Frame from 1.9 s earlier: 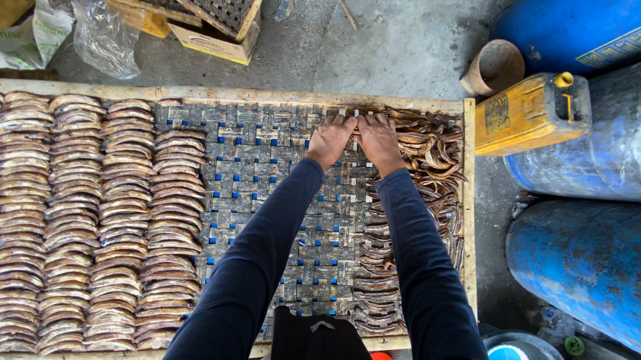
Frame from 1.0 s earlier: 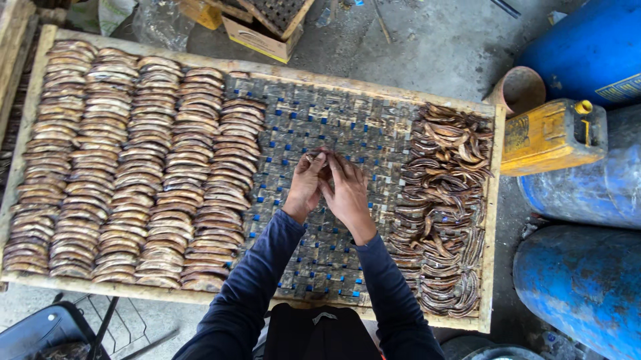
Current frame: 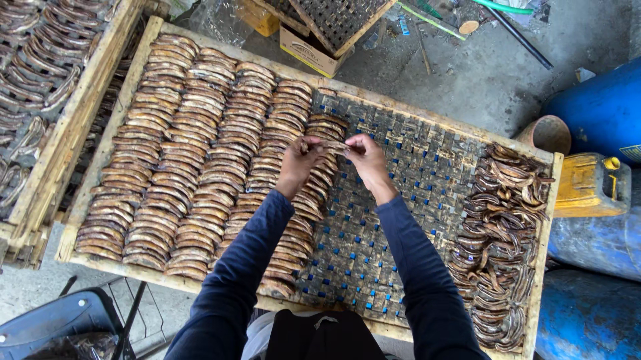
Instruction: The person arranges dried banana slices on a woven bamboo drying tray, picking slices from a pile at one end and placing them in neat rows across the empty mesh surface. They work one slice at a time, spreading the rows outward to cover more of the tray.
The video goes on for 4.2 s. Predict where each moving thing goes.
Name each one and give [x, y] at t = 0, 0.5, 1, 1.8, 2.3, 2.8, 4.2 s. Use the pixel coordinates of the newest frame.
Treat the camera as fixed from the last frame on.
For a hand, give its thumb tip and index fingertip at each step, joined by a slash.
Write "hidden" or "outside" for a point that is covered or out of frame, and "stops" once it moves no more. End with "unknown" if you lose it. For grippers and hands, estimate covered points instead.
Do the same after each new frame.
dried banana slice: [333, 145] [326, 106] [329, 111] [320, 116] [318, 116] [317, 116] [328, 103]
left hand: [322, 145]/[320, 138] [317, 105]/[320, 93] [320, 113]/[321, 98] [292, 86]/[298, 80] [294, 91]/[301, 87] [305, 103]/[309, 98] [324, 97]/[322, 92]
right hand: [343, 149]/[346, 140] [333, 104]/[334, 93] [339, 113]/[339, 106] [331, 118]/[318, 112] [319, 117]/[313, 107] [322, 115]/[320, 104] [337, 102]/[335, 97]

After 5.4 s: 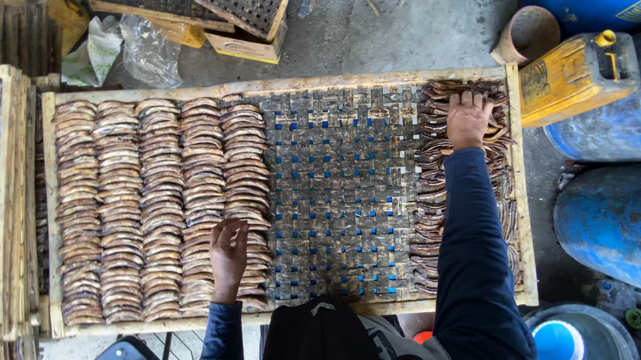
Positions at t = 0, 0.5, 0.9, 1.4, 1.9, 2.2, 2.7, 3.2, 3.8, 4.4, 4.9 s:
small handful of dried banana slices: [467, 98] [434, 111] [310, 198] [281, 209] [290, 222] [253, 224] [201, 273] [204, 272] [212, 264] [263, 267] [282, 298]
dried banana slice: hidden hidden hidden hidden [284, 207] [255, 176] [228, 100] [233, 98] [236, 98] [236, 98] hidden
dried banana slice: hidden hidden hidden hidden hidden hidden hidden hidden hidden [266, 246] [294, 288]
left hand: [245, 229]/[242, 224] [330, 227]/[325, 213] [307, 195]/[312, 186] [267, 204]/[280, 184] [281, 206]/[291, 203] [239, 215]/[249, 206] [187, 269]/[197, 257] [191, 271]/[198, 261] [199, 268]/[209, 251] [252, 261]/[272, 240] [284, 289]/[294, 281]
right hand: [453, 101]/[455, 95] [424, 120]/[428, 119] [315, 210]/[309, 187] [295, 205]/[289, 194] [288, 209]/[287, 202] [257, 173]/[261, 166] [237, 90]/[232, 84] [252, 91]/[244, 86] [267, 104]/[261, 98] [261, 266]/[255, 238] [297, 287]/[298, 281]

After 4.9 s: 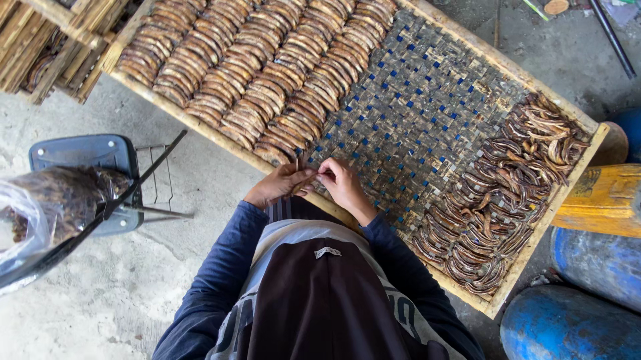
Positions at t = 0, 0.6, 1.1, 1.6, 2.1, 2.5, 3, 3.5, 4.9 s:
small handful of dried banana slices: [301, 176] [286, 168] [275, 158] [267, 151] [268, 146] [267, 145] [266, 144] [267, 143] [305, 177]
dried banana slice: [316, 176] [307, 185] [309, 182] [283, 166] [284, 168] [283, 167] hidden hidden [303, 182]
left hand: [307, 171]/[315, 174] [296, 177]/[291, 172] [284, 164]/[279, 161] [271, 154]/[269, 147] [273, 154]/[270, 148] [273, 154]/[270, 148] [271, 153]/[267, 149] [278, 153]/[274, 147] [297, 175]/[303, 171]
right hand: [320, 176]/[324, 171] [316, 190]/[320, 186] [328, 189]/[328, 186] [293, 170]/[292, 160] [296, 174]/[295, 167] [296, 175]/[291, 162] [300, 168]/[297, 155] [311, 160]/[308, 152] [324, 186]/[327, 180]

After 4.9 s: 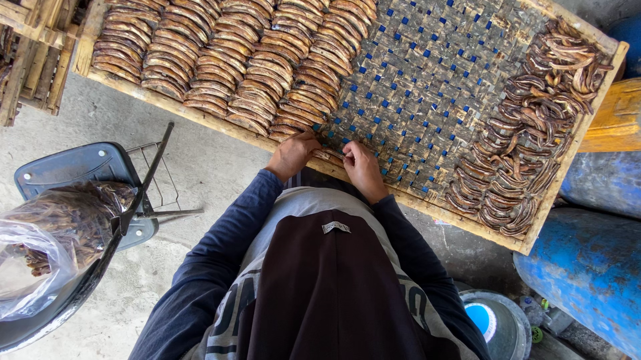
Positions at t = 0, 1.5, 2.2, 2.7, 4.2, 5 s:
stack of dried banana slices: [467, 195] [467, 195] [467, 195] [474, 197] [497, 152] [347, 133]
left hand: [314, 152]/[319, 146] [318, 142]/[320, 137] [413, 188]/[417, 182] [437, 195]/[442, 192] [461, 168]/[467, 162] [331, 139]/[334, 119]
right hand: [345, 158]/[347, 151] [344, 153]/[348, 151] [450, 216]/[462, 203] [458, 203]/[466, 193] [466, 173]/[476, 164] [343, 145]/[347, 125]

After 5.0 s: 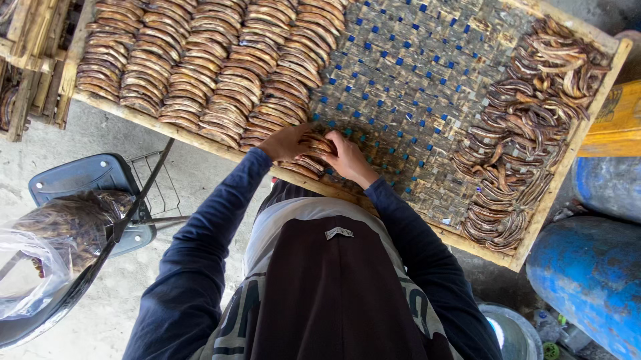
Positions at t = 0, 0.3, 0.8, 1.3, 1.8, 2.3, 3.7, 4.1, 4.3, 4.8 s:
left hand: [309, 150]/[313, 129] [308, 148]/[311, 129] [306, 146]/[312, 130] [295, 145]/[303, 124] [298, 146]/[299, 129] [291, 144]/[293, 131] [308, 141]/[306, 137] [305, 139]/[304, 134] stops
right hand: [322, 155]/[326, 135] [321, 155]/[327, 136] [322, 159]/[328, 142] [325, 153]/[331, 138] [324, 154]/[330, 138] [328, 151]/[335, 139] [329, 144]/[334, 134] [331, 145]/[336, 136] [331, 144]/[340, 134] [334, 144]/[341, 134]

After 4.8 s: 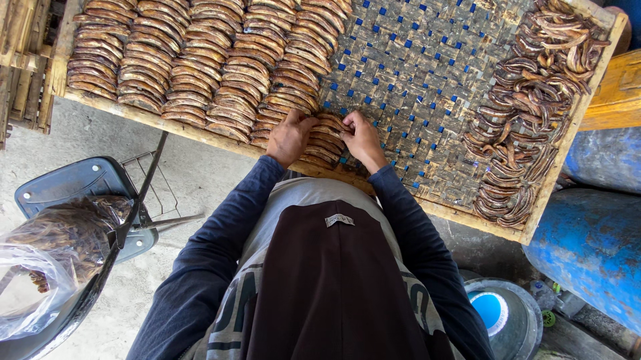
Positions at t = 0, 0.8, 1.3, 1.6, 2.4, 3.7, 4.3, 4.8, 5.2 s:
dried banana slice: [330, 118] [346, 117] [321, 113] [327, 115] [334, 116] [334, 116] [334, 116] [334, 116] hidden
handful of dried banana slices: hidden hidden hidden hidden [479, 145] [347, 134] [335, 123] [291, 111] [309, 115]
dried banana slice: hidden hidden hidden hidden hidden hidden [337, 103] [357, 98] [330, 105]
left hand: [309, 129]/[315, 120] [318, 129]/[316, 122] [301, 112]/[301, 107] [311, 122]/[317, 114] [308, 129]/[312, 122] [335, 108]/[362, 117] [332, 113]/[341, 105] [278, 97]/[289, 95] [298, 105]/[309, 104]
right hand: [341, 133]/[348, 122] [360, 121]/[363, 115] [334, 112]/[336, 109] [343, 119]/[344, 115] [470, 161]/[492, 135] [369, 140]/[369, 130] [346, 114]/[349, 112] [361, 98]/[361, 93] [333, 106]/[338, 100]

